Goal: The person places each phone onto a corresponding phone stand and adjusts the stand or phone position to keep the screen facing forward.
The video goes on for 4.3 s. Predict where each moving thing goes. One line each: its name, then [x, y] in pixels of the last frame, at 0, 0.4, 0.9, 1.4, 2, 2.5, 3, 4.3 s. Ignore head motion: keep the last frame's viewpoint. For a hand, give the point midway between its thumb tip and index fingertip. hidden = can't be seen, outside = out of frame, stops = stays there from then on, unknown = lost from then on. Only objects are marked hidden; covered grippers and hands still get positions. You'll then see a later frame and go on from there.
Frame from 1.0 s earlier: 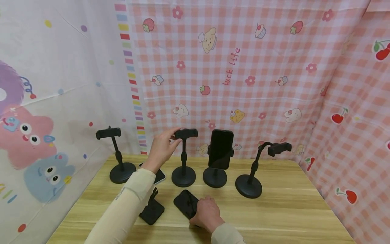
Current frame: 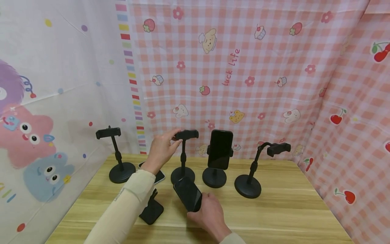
black smartphone: [188, 195] [192, 189] [194, 186] [197, 182] [199, 176] [197, 170] [196, 166] [190, 149]
black round-base phone stand: [183, 159] [183, 160] [184, 161] [184, 161] [183, 162] [183, 162] [182, 165] [182, 175]
right hand: [195, 201] [196, 195] [197, 192] [200, 188] [200, 182] [198, 176] [196, 172] [190, 156]

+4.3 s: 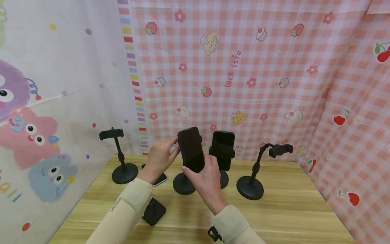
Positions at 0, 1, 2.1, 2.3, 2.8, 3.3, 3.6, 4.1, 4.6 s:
black smartphone: [191, 150] [190, 144] [191, 139] [191, 139] [191, 138] [192, 139] [191, 139] [189, 141] [188, 141]
black round-base phone stand: [184, 176] [184, 172] [184, 167] [184, 167] [183, 167] [183, 167] [183, 166] [185, 167] [187, 167]
right hand: [191, 157] [190, 150] [190, 147] [191, 147] [191, 147] [191, 146] [194, 140] stops

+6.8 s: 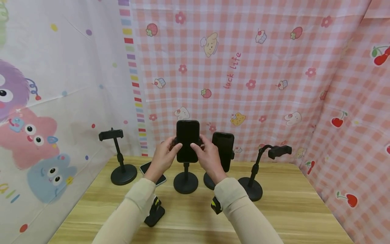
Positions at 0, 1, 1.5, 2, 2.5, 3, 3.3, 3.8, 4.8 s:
left hand: [182, 139] [182, 140] [181, 141] [182, 140] [181, 145] [180, 151] [179, 155] [180, 160] [176, 187]
right hand: [191, 138] [190, 139] [190, 139] [191, 138] [193, 138] [194, 144] [195, 149] [195, 155] [207, 182]

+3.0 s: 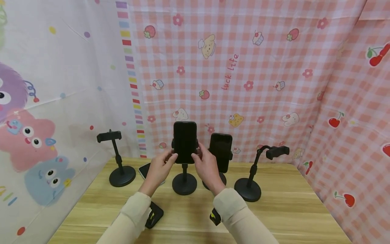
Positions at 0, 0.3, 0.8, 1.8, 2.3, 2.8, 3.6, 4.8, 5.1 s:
left hand: [178, 152] [178, 156] [178, 161] [175, 188] [170, 197] [172, 197] [173, 197] [176, 199] [176, 199]
right hand: [193, 145] [193, 149] [193, 156] [205, 183] [229, 166] [262, 151] [262, 151] [255, 157] [255, 156]

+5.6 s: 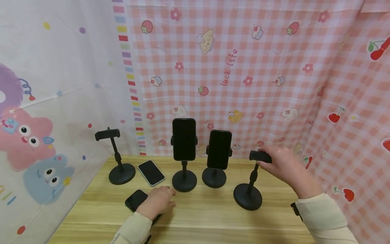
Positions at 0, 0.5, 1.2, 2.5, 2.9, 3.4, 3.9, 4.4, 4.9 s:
black smartphone: [138, 203] [138, 203] [138, 203] [138, 203] [138, 203] [138, 203] [138, 203] [150, 207] [150, 207]
left hand: [176, 196] [175, 196] [173, 196] [167, 195] [164, 195] [158, 197] [146, 201] [143, 205] [147, 200]
right hand: [254, 155] [253, 155] [237, 160] [224, 175] [218, 189] [220, 209] [220, 212] stops

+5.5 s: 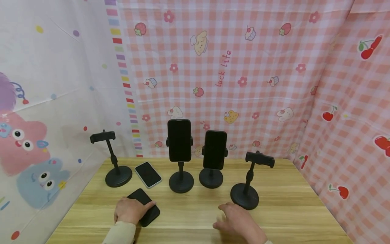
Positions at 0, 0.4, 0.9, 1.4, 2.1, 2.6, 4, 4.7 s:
black smartphone: [143, 207] [142, 208] [137, 208] [137, 208] [143, 206] [153, 202] [182, 198] [199, 193]
left hand: [145, 201] [147, 202] [144, 206] [142, 207] [145, 208] [155, 204] [181, 195] [196, 192]
right hand: [214, 213] [214, 213] [214, 212] [215, 212] [216, 211] [220, 208] [260, 171] [260, 158]

